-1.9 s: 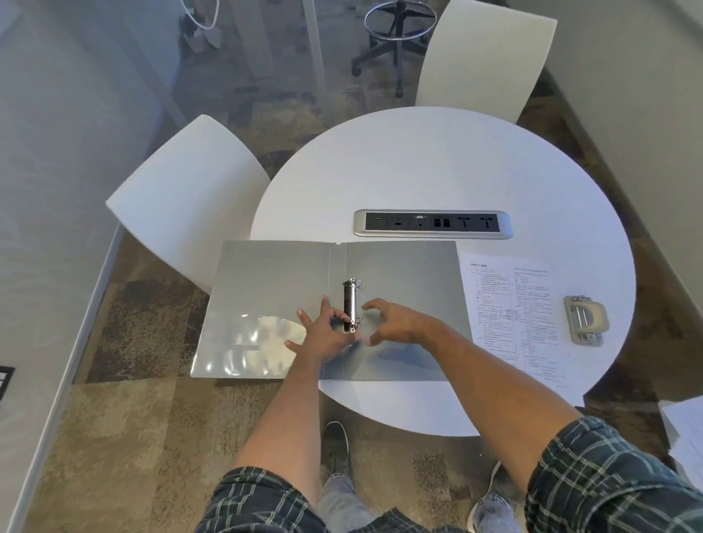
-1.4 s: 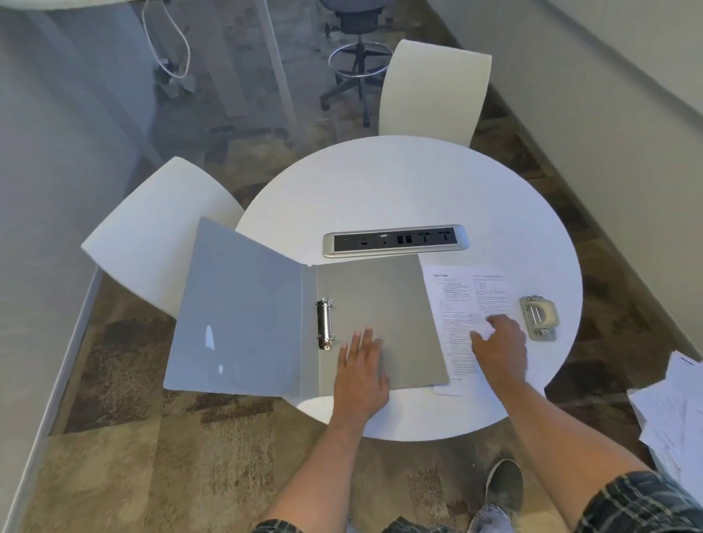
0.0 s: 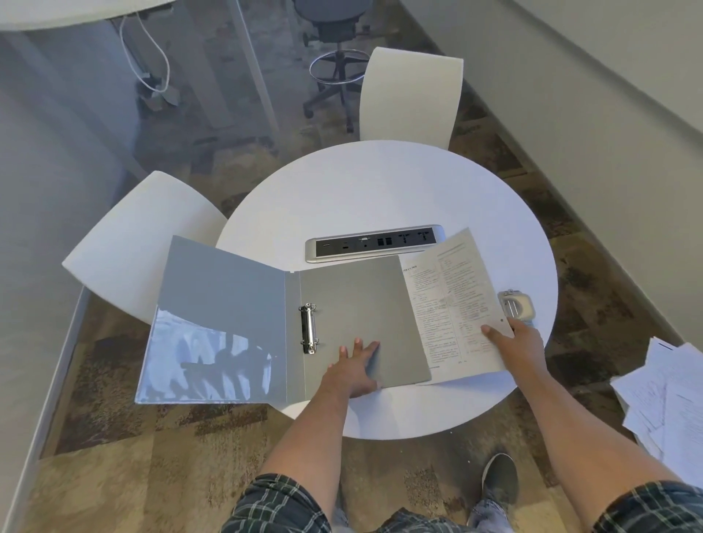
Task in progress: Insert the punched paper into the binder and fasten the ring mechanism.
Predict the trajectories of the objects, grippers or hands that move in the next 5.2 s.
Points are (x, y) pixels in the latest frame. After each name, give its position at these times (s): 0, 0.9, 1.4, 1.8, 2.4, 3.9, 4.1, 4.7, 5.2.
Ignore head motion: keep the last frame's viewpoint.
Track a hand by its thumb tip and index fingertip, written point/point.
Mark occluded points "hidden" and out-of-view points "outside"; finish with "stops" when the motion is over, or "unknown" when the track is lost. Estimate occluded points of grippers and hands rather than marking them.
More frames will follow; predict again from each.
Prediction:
punched printed paper: (451, 309) (374, 314) (312, 314) (337, 294) (361, 310) (354, 314) stops
left hand: (378, 387)/(374, 341) (347, 313)/(346, 307) (304, 304)/(298, 314) (377, 295)/(368, 290) (326, 307)/(314, 299) (315, 300)/(313, 307) (311, 296)/(312, 305) (307, 301)/(310, 313) (317, 318)/(313, 318)
right hand: (483, 327)/(488, 325) (411, 334)/(414, 334) (344, 322)/(348, 311) (374, 286)/(353, 286) (372, 321)/(368, 306) (380, 315)/(379, 313) (380, 313)/(380, 314) (381, 309)/(380, 311) (378, 318)/(381, 312)

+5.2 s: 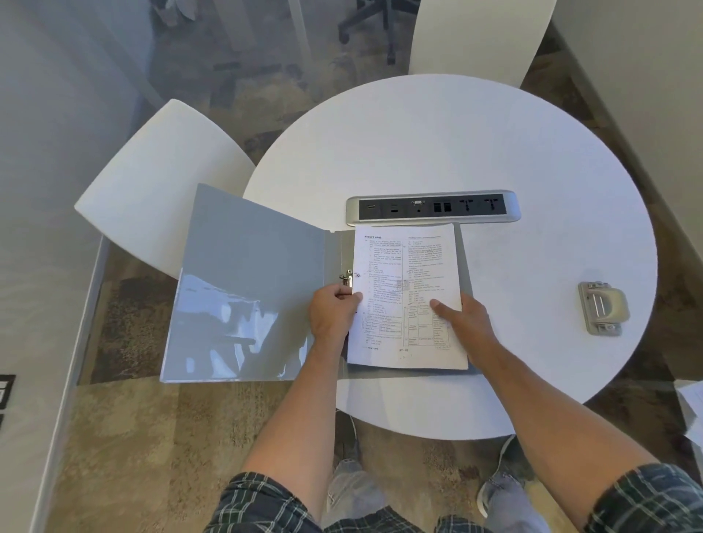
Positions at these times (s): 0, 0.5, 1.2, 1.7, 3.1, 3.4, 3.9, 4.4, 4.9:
left hand: (361, 295)/(357, 295) (352, 311)/(350, 320) (362, 313)/(356, 318) (360, 318)/(346, 315) (352, 329)/(345, 315) (343, 329)/(346, 317) (352, 313)/(346, 314) (347, 316)/(343, 313) (345, 323)/(345, 317)
right hand: (433, 302)/(435, 294) (433, 309)/(436, 297) (438, 306)/(454, 292) (372, 324)/(370, 301) (356, 363)/(356, 311) (356, 367)/(357, 312) (360, 375)/(359, 321) stops

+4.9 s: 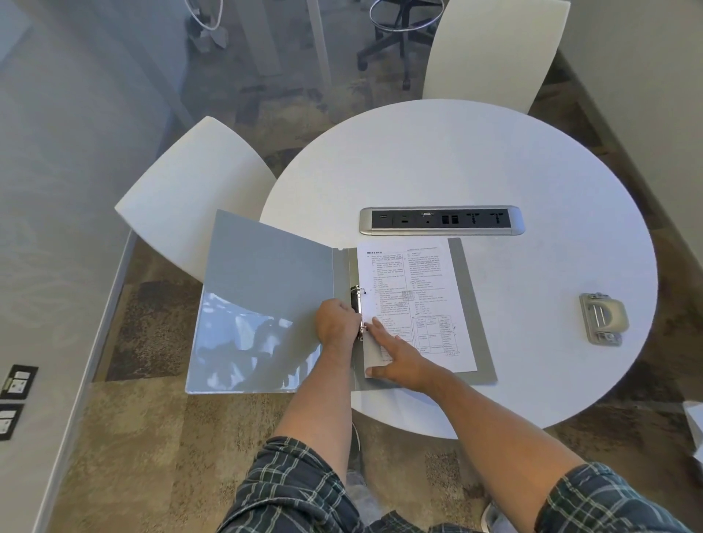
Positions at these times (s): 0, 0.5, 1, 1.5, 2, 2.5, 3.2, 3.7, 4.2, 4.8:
grey ring binder: (343, 310) (343, 311) (344, 312) (345, 316) (345, 316) (345, 316) (345, 317) (343, 319) (344, 320) (351, 329)
left hand: (355, 323)/(355, 317) (354, 322)/(358, 320) (361, 321)/(361, 311) (364, 324)/(372, 322) (368, 324)/(367, 335) (365, 326)/(365, 332) (368, 328)/(363, 337) (369, 330)/(364, 339) (367, 332)/(366, 340) (270, 285)/(201, 265)
right hand: (365, 373)/(367, 322) (366, 373)/(368, 322) (365, 376)/(368, 321) (372, 379)/(365, 320) (375, 356)/(369, 321) (370, 341)/(368, 323) (376, 335)/(373, 319) (382, 330)/(377, 312) (381, 332)/(380, 312) (382, 352)/(383, 312)

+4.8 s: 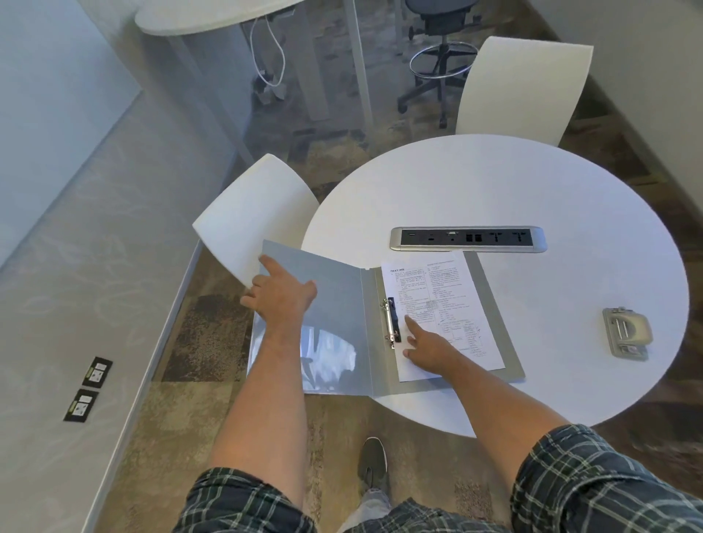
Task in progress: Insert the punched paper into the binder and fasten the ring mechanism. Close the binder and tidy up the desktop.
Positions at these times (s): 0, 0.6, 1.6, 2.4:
grey ring binder: (376, 323) (435, 320) (461, 331) (461, 329)
left hand: (310, 282)/(258, 263) (442, 281)/(427, 279) (433, 365)/(420, 318) (435, 352)/(418, 326)
right hand: (405, 351)/(407, 316) (464, 290)/(447, 309) (503, 371)/(496, 336) (503, 363)/(498, 330)

